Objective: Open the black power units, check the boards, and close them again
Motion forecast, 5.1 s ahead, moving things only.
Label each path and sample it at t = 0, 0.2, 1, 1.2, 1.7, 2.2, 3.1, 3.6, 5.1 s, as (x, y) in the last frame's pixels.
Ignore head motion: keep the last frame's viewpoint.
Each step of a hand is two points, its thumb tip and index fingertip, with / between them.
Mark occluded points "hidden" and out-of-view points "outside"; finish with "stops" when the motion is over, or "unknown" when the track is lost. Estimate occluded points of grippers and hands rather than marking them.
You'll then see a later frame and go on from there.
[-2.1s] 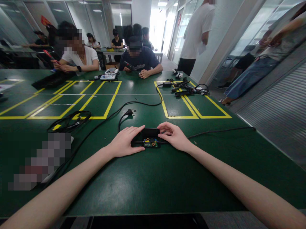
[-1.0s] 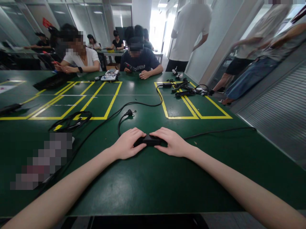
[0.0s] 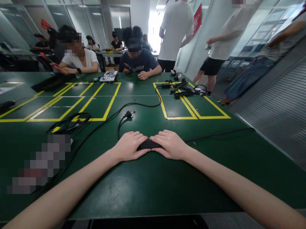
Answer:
black power unit with circuit board and cords: (149, 145) (150, 146) (150, 145) (147, 146) (147, 145) (150, 145) (151, 148) (190, 107) hidden
black plastic power unit cover: (149, 143) (150, 144) (150, 143) (147, 144) (147, 143) (150, 143) (151, 147) (190, 107) hidden
left hand: (150, 149)/(147, 143) (151, 151)/(146, 145) (151, 150)/(147, 143) (151, 150)/(146, 143) (149, 147)/(146, 145) (150, 147)/(149, 143) (146, 148)/(150, 137) (145, 147)/(148, 145) (144, 146)/(147, 146)
right hand: (151, 149)/(150, 141) (151, 151)/(149, 142) (152, 152)/(148, 141) (155, 148)/(147, 141) (152, 151)/(145, 139) (152, 148)/(146, 142) (153, 153)/(146, 143) (192, 106)/(194, 108) unknown

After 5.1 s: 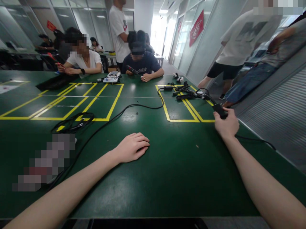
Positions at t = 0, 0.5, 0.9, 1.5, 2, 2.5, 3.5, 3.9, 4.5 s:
black power unit with circuit board and cords: hidden (211, 117) (212, 117) (215, 117) (208, 119) (153, 154) (153, 147) (152, 144) (152, 143)
black plastic power unit cover: hidden (211, 115) hidden hidden hidden hidden (151, 135) stops
left hand: (148, 148)/(150, 147) (148, 147)/(150, 147) (148, 148)/(150, 147) (148, 147)/(150, 148) (148, 147)/(150, 148) (153, 158)/(150, 149) (146, 145)/(147, 142) (146, 142)/(148, 140) (145, 141)/(146, 138)

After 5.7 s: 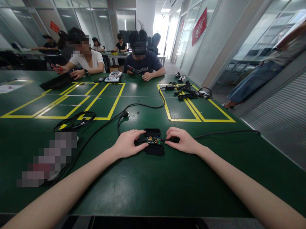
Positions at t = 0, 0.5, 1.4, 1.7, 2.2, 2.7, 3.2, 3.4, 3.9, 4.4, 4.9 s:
left hand: (146, 143)/(145, 134) (138, 143)/(139, 143) (140, 145)/(140, 147) (140, 146)/(141, 148) (142, 143)/(146, 143) (143, 143)/(145, 147) (147, 146)/(147, 133) (147, 146)/(149, 135) (146, 146)/(151, 129) (145, 145)/(151, 126) (145, 145)/(151, 129)
right hand: (165, 142)/(167, 142) (167, 142)/(169, 144) (164, 145)/(163, 145) (164, 146)/(163, 145) (164, 143)/(162, 143) (163, 143)/(163, 144) (162, 132)/(160, 129) (159, 134)/(159, 131) (161, 135)/(158, 130) (161, 137)/(159, 132) (160, 137)/(159, 132)

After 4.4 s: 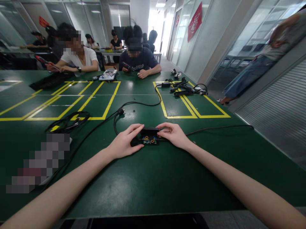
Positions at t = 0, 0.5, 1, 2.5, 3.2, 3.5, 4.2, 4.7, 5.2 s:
black power unit with circuit board and cords: (150, 140) (150, 140) (150, 140) (149, 143) (147, 142) (148, 145) (148, 145) (163, 128) (187, 118)
black plastic power unit cover: (150, 132) (150, 132) (150, 138) (149, 141) (146, 141) (148, 143) (148, 143) (163, 126) (188, 117)
left hand: (141, 144)/(147, 125) (141, 144)/(146, 128) (142, 144)/(146, 138) (151, 149)/(148, 141) (151, 145)/(141, 147) (150, 152)/(141, 147) (150, 148)/(140, 148) (144, 141)/(145, 128) (146, 149)/(149, 147)
right hand: (156, 135)/(155, 130) (156, 135)/(155, 130) (161, 134)/(156, 132) (151, 147)/(149, 140) (154, 147)/(149, 143) (151, 149)/(147, 142) (151, 149)/(145, 143) (163, 133)/(157, 121) unknown

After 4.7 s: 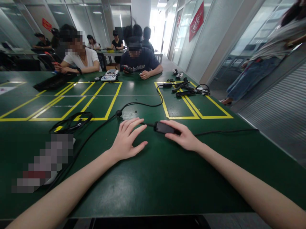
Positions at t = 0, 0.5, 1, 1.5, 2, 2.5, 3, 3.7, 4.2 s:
black power unit with circuit board and cords: (165, 128) (189, 119) (205, 113) (208, 112) (208, 113) (210, 115) (210, 114) (213, 112) (203, 115)
black plastic power unit cover: (165, 127) (191, 117) (205, 112) (208, 111) (210, 110) hidden hidden hidden hidden
left hand: (146, 142)/(148, 129) (148, 150)/(151, 147) stops

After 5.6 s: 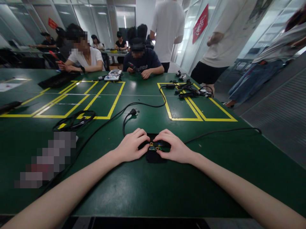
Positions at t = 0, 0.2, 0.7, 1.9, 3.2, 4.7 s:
left hand: (148, 144)/(150, 143) (147, 143)/(149, 143) (146, 140)/(147, 140) (148, 152)/(145, 145) (141, 143)/(141, 147) (146, 138)/(146, 135)
right hand: (158, 151)/(152, 144) (158, 148)/(152, 141) (163, 142)/(163, 143) (163, 146)/(160, 146) (161, 148)/(161, 147) (159, 137)/(157, 134)

